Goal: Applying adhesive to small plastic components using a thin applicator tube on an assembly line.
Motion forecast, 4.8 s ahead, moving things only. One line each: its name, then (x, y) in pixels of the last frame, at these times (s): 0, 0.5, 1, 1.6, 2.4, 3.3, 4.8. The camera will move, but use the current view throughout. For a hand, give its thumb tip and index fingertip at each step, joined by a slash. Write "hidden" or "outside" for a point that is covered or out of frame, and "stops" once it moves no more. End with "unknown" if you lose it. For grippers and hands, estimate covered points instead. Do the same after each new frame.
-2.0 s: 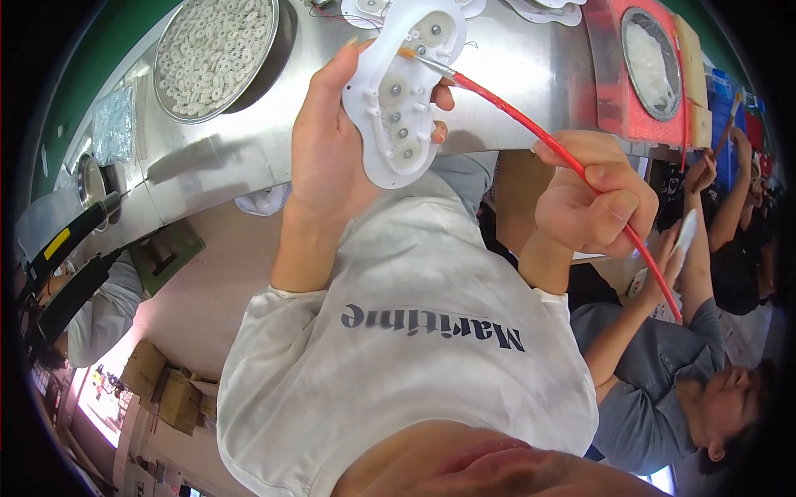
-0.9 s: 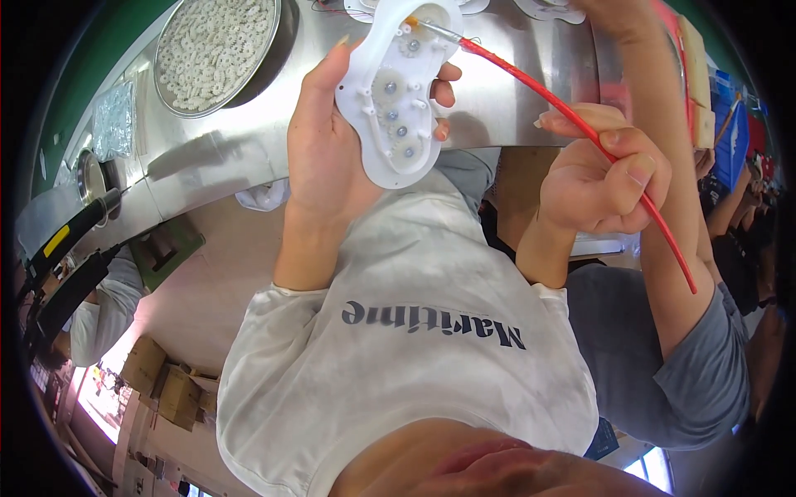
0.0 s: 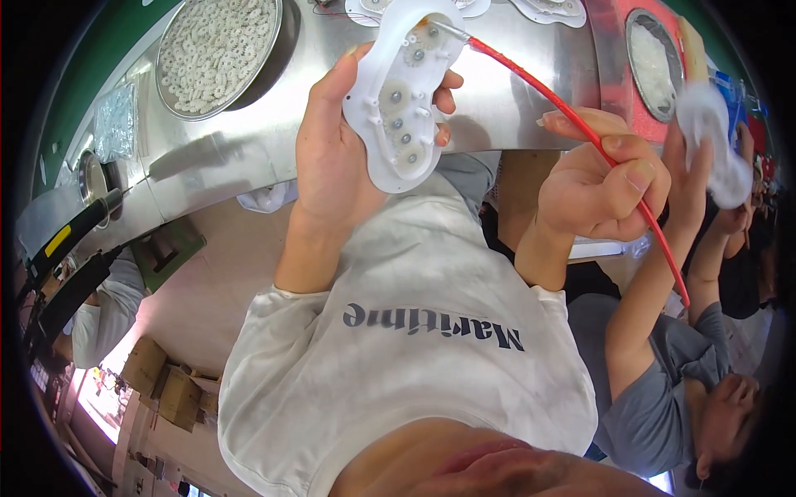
red-handled brush: (582, 127) (578, 143) (573, 158) (563, 157) (546, 169) (569, 171) (616, 85)
white plastic gear housing: (400, 92) (411, 89) (414, 96) (397, 91) (358, 124) (360, 66) hidden
left hand: (347, 56)/(434, 40) (346, 55)/(426, 39) (339, 47)/(424, 22) (328, 42)/(445, 16) (327, 18)/outside (330, 28)/(414, 15) unknown
right hand: (646, 170)/(618, 134) (642, 201)/(614, 158) (626, 198)/(595, 162) (629, 199)/(596, 160) (611, 196)/(572, 170) (607, 166)/(573, 156) (684, 129)/(655, 102)

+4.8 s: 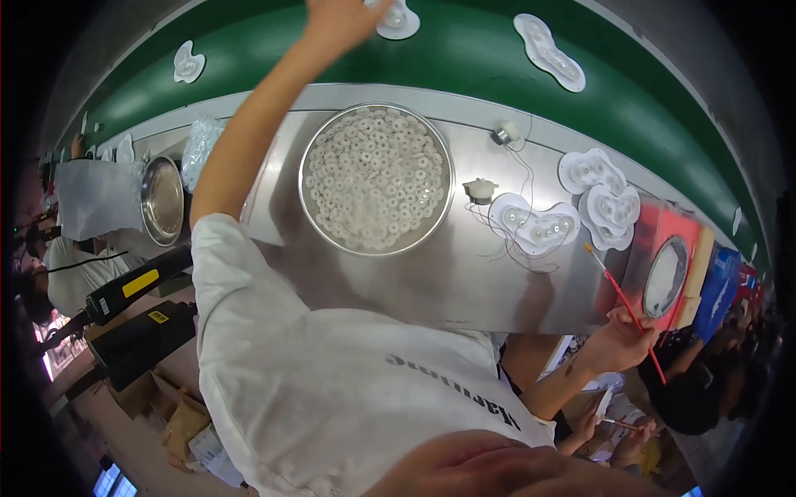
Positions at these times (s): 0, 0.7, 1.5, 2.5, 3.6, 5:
red-handled brush: (626, 302) (623, 341) (669, 342) (672, 311) (583, 365) (581, 359)
white plastic gear housing: (393, 16) (328, 315) stops
white plastic gear housing: (590, 169) (604, 170) (590, 133) (582, 292) (552, 292) (543, 307)
left hand: outside (577, 170)/(572, 139) (595, 134)/(580, 128) (567, 258)/(593, 276) (540, 253)/(577, 269) (525, 256)/(575, 277)
right hand: (656, 336)/(645, 318) (644, 371)/(635, 357) (676, 348)/(671, 336) (684, 316)/(674, 305) (606, 386)/(597, 367) (606, 385)/(597, 361)

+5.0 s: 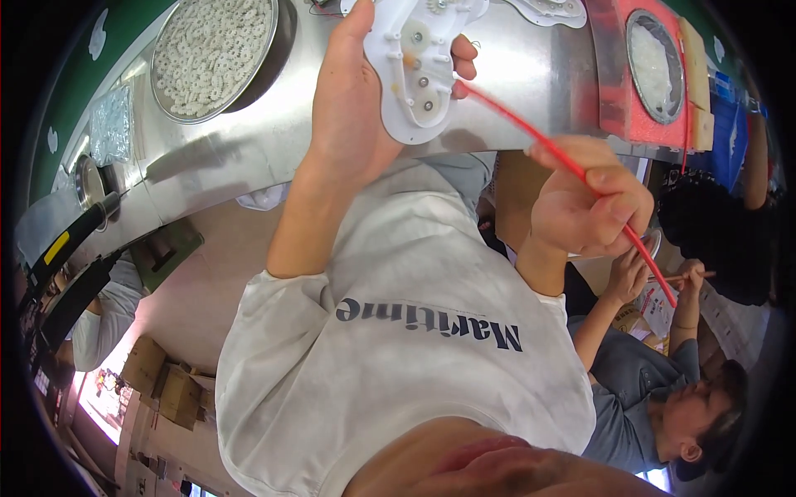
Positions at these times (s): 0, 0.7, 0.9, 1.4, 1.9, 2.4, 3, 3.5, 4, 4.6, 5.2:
red-handled brush: (562, 157) (569, 127) (557, 153) (561, 147) (580, 149) (538, 175) (559, 152) (549, 166) (555, 157) (560, 157) (565, 162)
white plastic gear housing: (418, 50) (418, 52) (418, 53) (412, 52) (418, 54) (392, 52) (401, 58) (397, 55) (406, 55) (405, 53) (389, 60)
left hand: (357, 2)/(464, 1) outside/(477, 5) (366, 4)/(463, 2) (371, 3)/(465, 1) (358, 4)/(482, 11) (344, 0)/outside (351, 4)/(448, 1) (358, 0)/(452, 2) (360, 1)/outside outside outside
right hand: (628, 200)/(595, 157) (642, 183)/(612, 138) (623, 192)/(594, 156) (629, 183)/(598, 153) (640, 184)/(614, 157) (597, 197)/(567, 175) (634, 188)/(597, 162) (618, 207)/(576, 175) (625, 198)/(585, 167) (624, 189)/(582, 164) (627, 195)/(589, 167)

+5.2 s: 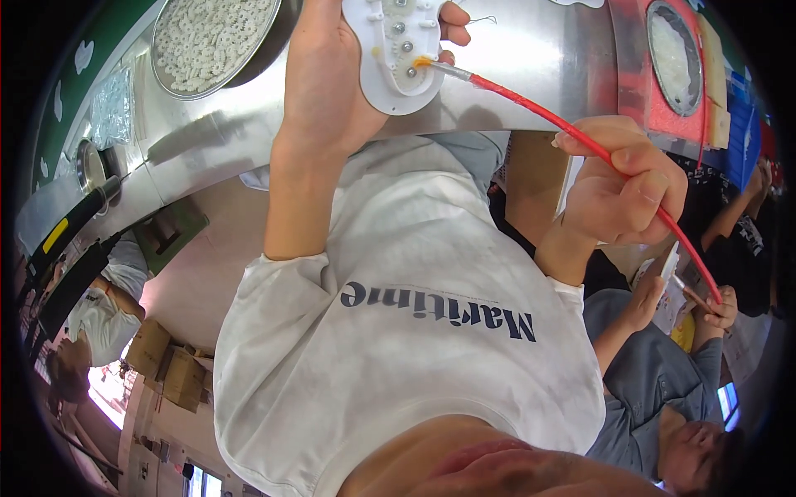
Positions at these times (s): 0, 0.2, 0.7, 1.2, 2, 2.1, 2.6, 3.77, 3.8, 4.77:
red-handled brush: (590, 143) (580, 138) (578, 144) (583, 148) (554, 167) (552, 182) (572, 192) (582, 156) (584, 153) (593, 187)
white plastic gear housing: (398, 27) (396, 32) (400, 36) (408, 44) (401, 50) (407, 48) (398, 50) (409, 70) (409, 72) (427, 84)
left hand: outside outside outside outside outside outside outside outside/(510, 3) outside/(511, 2) outside/(528, 32)
right hand: (654, 184)/(614, 150) (649, 180)/(608, 144) (637, 161)/(603, 131) (653, 183)/(609, 144) (610, 209)/(582, 167) (605, 228)/(584, 183) (625, 230)/(590, 183) (681, 198)/(636, 158) (685, 193)/(641, 153) (691, 208)/(645, 191)

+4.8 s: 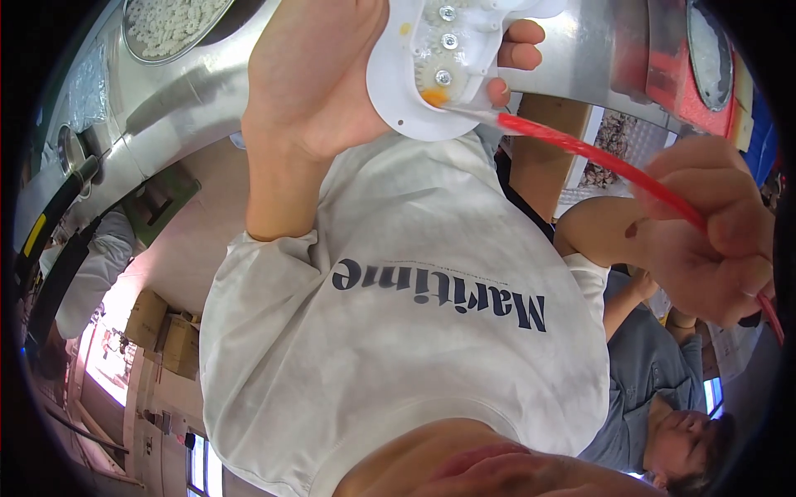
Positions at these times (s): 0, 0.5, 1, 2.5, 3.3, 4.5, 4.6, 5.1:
red-handled brush: (634, 175) (640, 156) (642, 131) (740, 133) (663, 94) (663, 97) (654, 122) (657, 105)
white plastic gear housing: (442, 32) (450, 33) outside hidden hidden hidden hidden hidden
right hand: (735, 225)/(691, 192) (751, 228)/(711, 203) (716, 201)/(669, 138) (758, 152)/(740, 129) (708, 165)/(684, 121) (714, 181)/(682, 130) (708, 193)/(679, 139) (716, 200)/(688, 138)

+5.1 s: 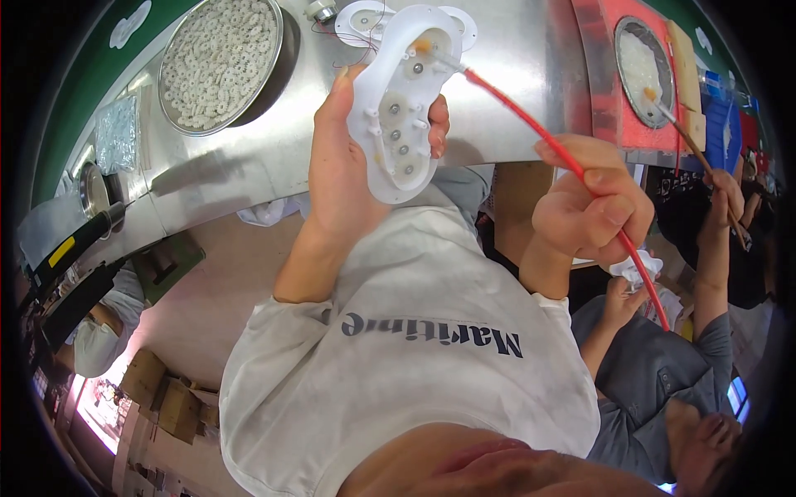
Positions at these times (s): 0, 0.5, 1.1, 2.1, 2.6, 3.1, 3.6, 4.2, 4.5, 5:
red-handled brush: (562, 153) (564, 161) (575, 163) (577, 146) (586, 179) (602, 191) (597, 195) (577, 163) (569, 159) (561, 169)
white plastic gear housing: (400, 103) (394, 105) (400, 106) (392, 109) (381, 93) (395, 83) (394, 89) (405, 101) (410, 106) (404, 102)
left hand: (342, 74)/(426, 69) (337, 75)/(424, 67) (341, 78)/(428, 71) (329, 79)/(431, 63) (323, 68)/(414, 57) (352, 62)/(424, 48) (341, 66)/(424, 54) (347, 71)/(434, 63) (354, 74)/(437, 67) (350, 71)/(429, 66)
right hand: (621, 203)/(595, 167) (626, 202)/(591, 174) (630, 196)/(599, 168) (641, 184)/(612, 154) (594, 173)/(558, 141) (576, 152)/(569, 148) (575, 156)/(561, 150) (619, 188)/(593, 161) (615, 190)/(584, 162) (608, 188)/(583, 165)

